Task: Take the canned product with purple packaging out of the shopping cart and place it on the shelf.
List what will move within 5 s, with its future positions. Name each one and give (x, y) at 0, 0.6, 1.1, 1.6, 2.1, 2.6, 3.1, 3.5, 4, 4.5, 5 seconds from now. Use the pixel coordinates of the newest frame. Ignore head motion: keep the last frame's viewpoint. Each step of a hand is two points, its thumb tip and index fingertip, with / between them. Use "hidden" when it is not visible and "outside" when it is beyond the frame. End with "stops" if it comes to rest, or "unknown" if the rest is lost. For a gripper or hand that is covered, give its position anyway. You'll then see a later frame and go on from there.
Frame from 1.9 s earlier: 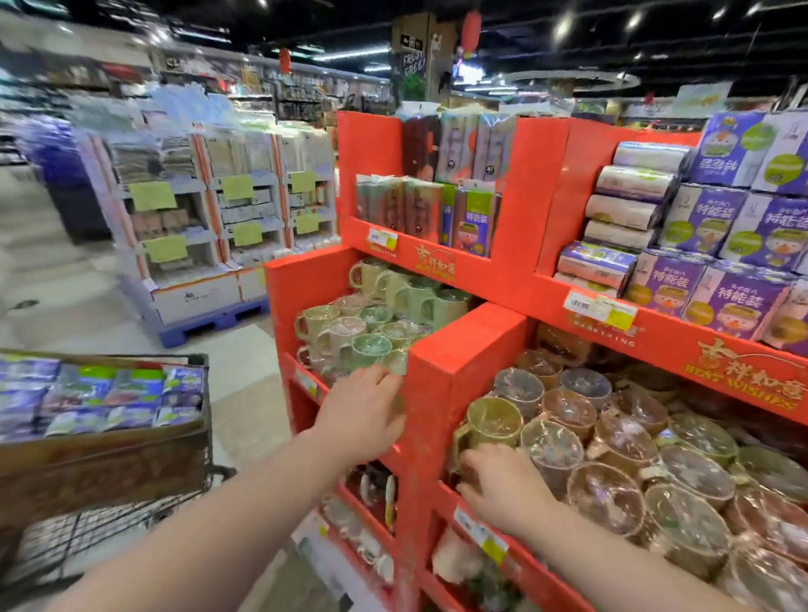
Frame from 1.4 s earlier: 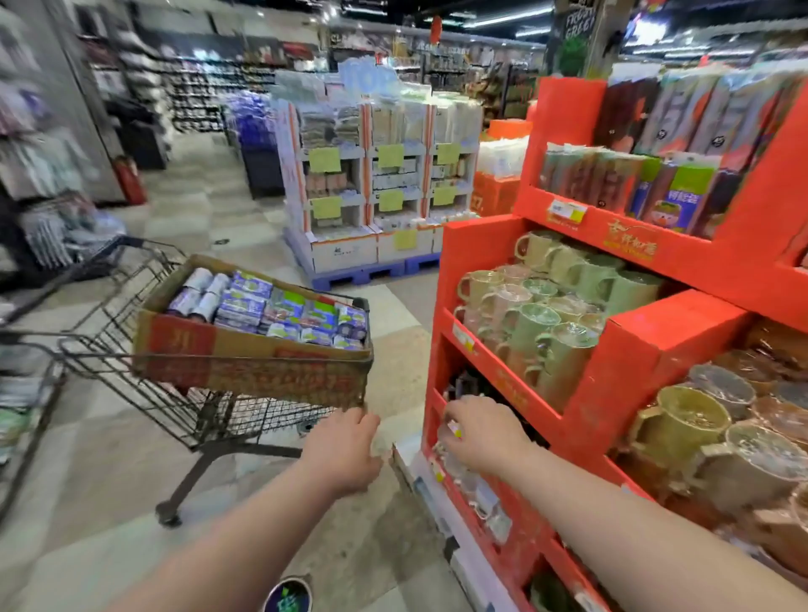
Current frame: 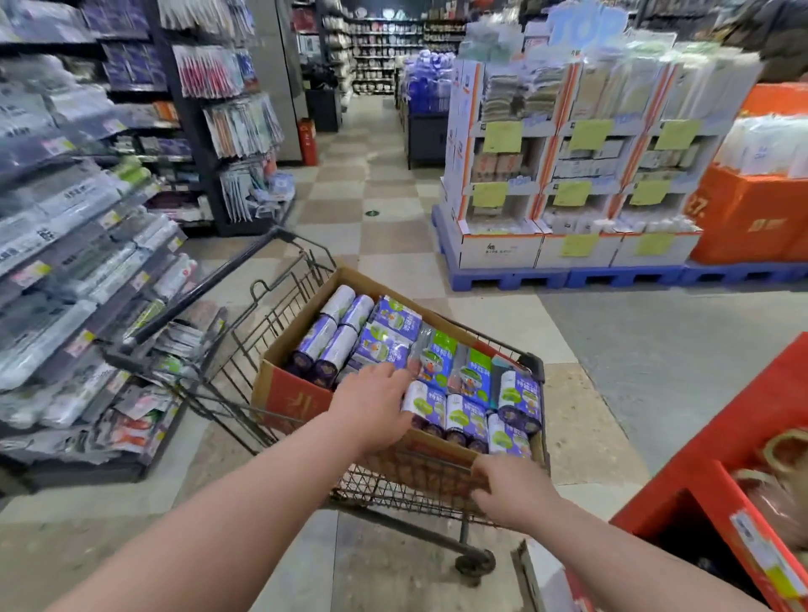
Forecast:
purple and white roll pack: (425, 404) (425, 404) (427, 400) (425, 399) (415, 374) (467, 375) outside hidden hidden hidden hidden
purple and white roll pack: (467, 420) (467, 420) (464, 413) (455, 425) (459, 405) (515, 420) outside hidden hidden hidden hidden
left hand: (413, 402)/(410, 362) (400, 391)/(402, 371) (426, 398)/(408, 388) (441, 398)/(416, 399) (425, 370)/(410, 375) (471, 370)/(475, 365) outside unknown
right hand: (472, 483)/(472, 470) (469, 364)/(469, 358) (474, 412)/(484, 405) (454, 405)/(467, 429) (459, 396)/(487, 406) (508, 413)/(525, 430) outside unknown

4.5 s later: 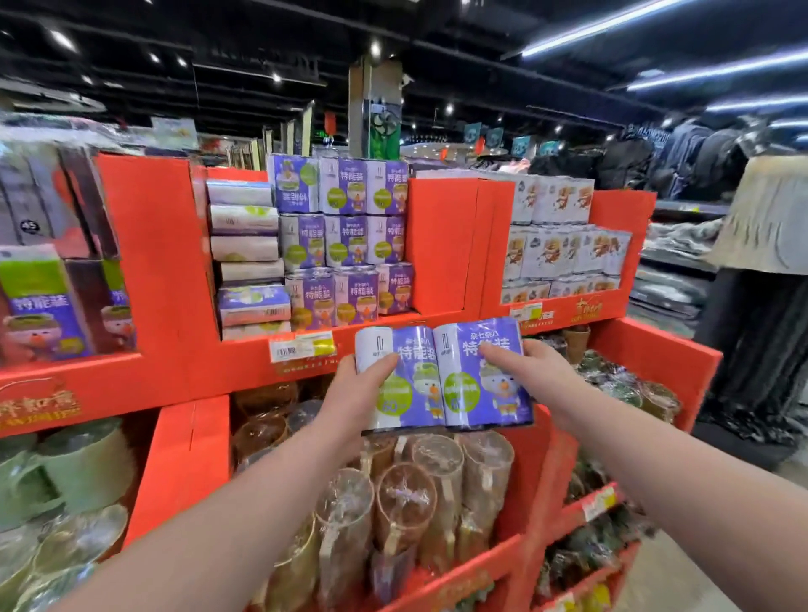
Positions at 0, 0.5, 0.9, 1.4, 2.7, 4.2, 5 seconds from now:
purple and white roll pack: (399, 376) (328, 301) (320, 290) (322, 294) (310, 243) stops
purple and white roll pack: (484, 374) (418, 266) (403, 282) (399, 288) (394, 292) stops
left hand: (400, 351)/(382, 352) (319, 283)/(310, 284) (312, 272)/(305, 272) (314, 280)/(308, 275) (289, 306)/(285, 306) (283, 496)/(243, 496) unknown
right hand: (478, 349)/(484, 355) (413, 260)/(432, 231) (407, 284)/(413, 262) (392, 291)/(396, 268) (316, 261)/(331, 244) (287, 475)/(273, 472) unknown

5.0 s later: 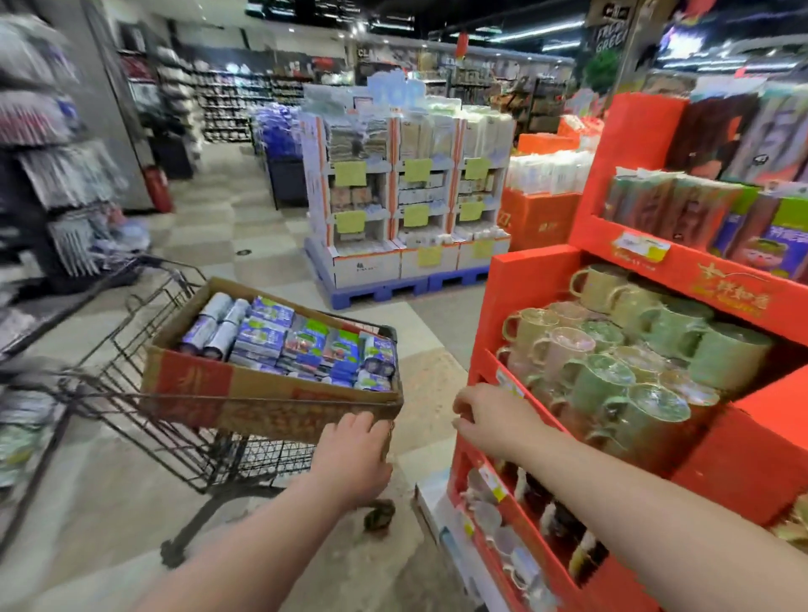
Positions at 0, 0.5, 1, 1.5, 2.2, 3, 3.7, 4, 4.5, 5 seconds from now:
purple and white roll pack: hidden (265, 366) (265, 366) (264, 377) (263, 390) (317, 352) (473, 387) (592, 478) outside outside
purple and white roll pack: (372, 382) (372, 382) (372, 382) (372, 382) (359, 387) (360, 360) (538, 435) (705, 578) outside outside
left hand: (392, 459)/(385, 425) (332, 420)/(324, 399) (328, 349)/(320, 332) (301, 348)/(295, 337) (272, 383)/(244, 383) (322, 353)/(316, 348) (481, 399)/(488, 389) (612, 491)/(614, 470) outside outside
right hand: (453, 412)/(452, 403) (366, 327)/(364, 320) (364, 346)/(364, 346) (370, 368)/(375, 369) (348, 382)/(371, 396) (355, 351)/(364, 362) (521, 432)/(545, 438) (702, 556)/(723, 576) outside outside

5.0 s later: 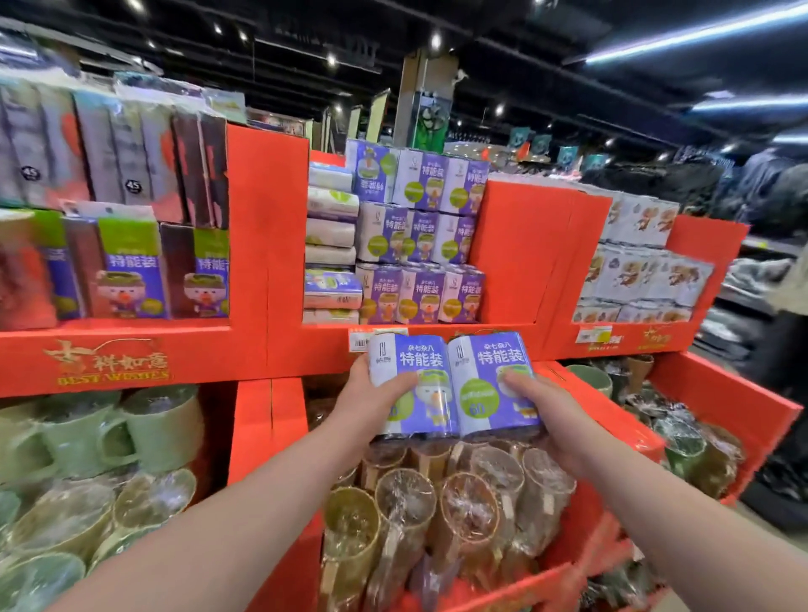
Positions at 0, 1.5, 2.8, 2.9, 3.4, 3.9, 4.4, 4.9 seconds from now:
purple and white roll pack: (412, 385) (397, 273) (472, 237) (470, 238) (466, 240) (491, 240) (491, 240) hidden
purple and white roll pack: (494, 382) (424, 240) (425, 239) (425, 239) (425, 239) (425, 239) (425, 239) hidden
left hand: (413, 373)/(391, 354) (378, 283)/(364, 259) (377, 290)/(359, 267) (377, 291)/(357, 267) (377, 297)/(381, 289) (387, 305)/(374, 306) (379, 414)/(350, 398) outside
right hand: (497, 376)/(483, 383) (425, 244)/(430, 237) (469, 234)/(473, 217) (463, 236)/(469, 220) (471, 239)/(465, 209) (448, 295)/(448, 291) (422, 388)/(410, 377) outside

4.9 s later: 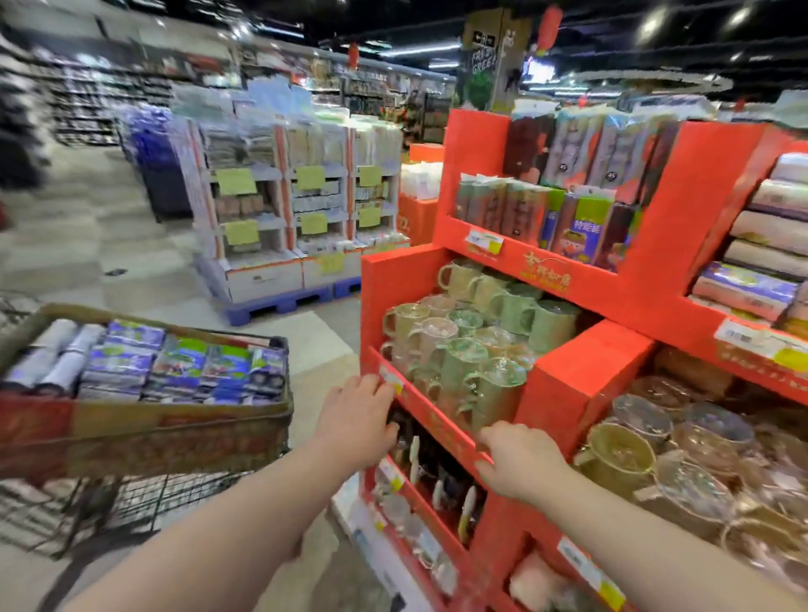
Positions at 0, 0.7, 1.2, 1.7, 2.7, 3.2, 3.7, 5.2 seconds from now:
purple and white roll pack: hidden (170, 401) (170, 401) (170, 401) (172, 411) (167, 413) (214, 378) (622, 553)
purple and white roll pack: hidden (216, 403) (216, 403) (216, 403) (214, 410) (207, 411) (252, 374) outside
left hand: (398, 420)/(390, 392) (173, 463)/(162, 445) (187, 360)/(174, 344) (170, 317)/(161, 311) (175, 412)/(163, 419) (176, 406)/(159, 419) (215, 379)/(218, 383) (631, 538)/(628, 542)
right hand: (473, 452)/(478, 439) (225, 349)/(229, 339) (241, 361)/(243, 358) (237, 368)/(238, 366) (207, 411)/(236, 413) (198, 409)/(231, 414) (250, 373)/(263, 385) outside

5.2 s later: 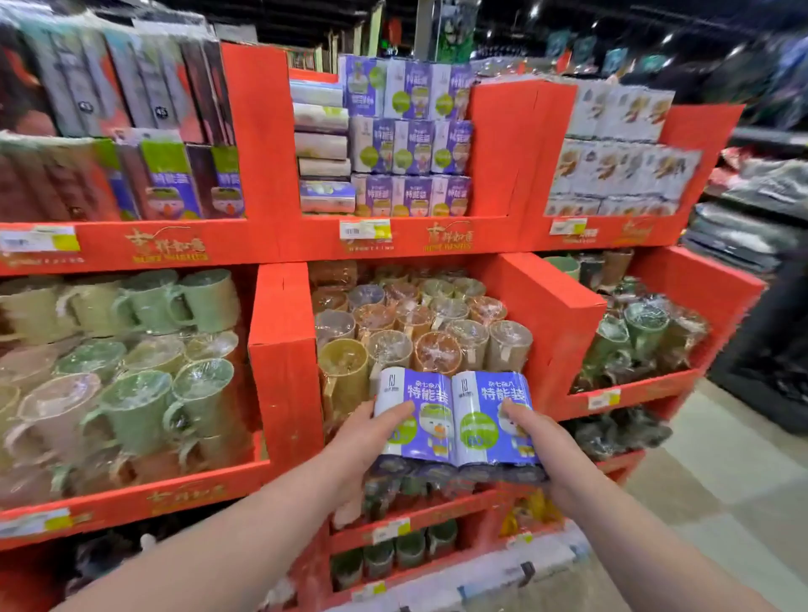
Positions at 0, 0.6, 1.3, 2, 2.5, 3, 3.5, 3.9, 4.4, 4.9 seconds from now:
purple and white roll pack: (414, 416) (418, 261) (335, 183) (360, 179) (432, 195) (417, 209) (419, 207) (426, 196) (426, 196) hidden
purple and white roll pack: (494, 420) (477, 253) (398, 195) (391, 195) (391, 195) (391, 195) (391, 195) (391, 195) (391, 195) hidden
left hand: (413, 403)/(410, 407) (414, 246)/(415, 254) (330, 182)/(324, 175) (358, 179)/(348, 171) (382, 206)/(367, 202) (378, 206)/(371, 212) (374, 204)/(364, 210) (375, 246)/(358, 234) (307, 491)/(260, 488) outside
right hand: (496, 403)/(488, 412) (484, 248)/(475, 262) (393, 197)/(401, 194) (387, 169)/(396, 172) (434, 197)/(437, 182) (420, 211)/(428, 199) (420, 203)/(435, 171) (402, 227)/(393, 222) (356, 436)/(332, 432) outside

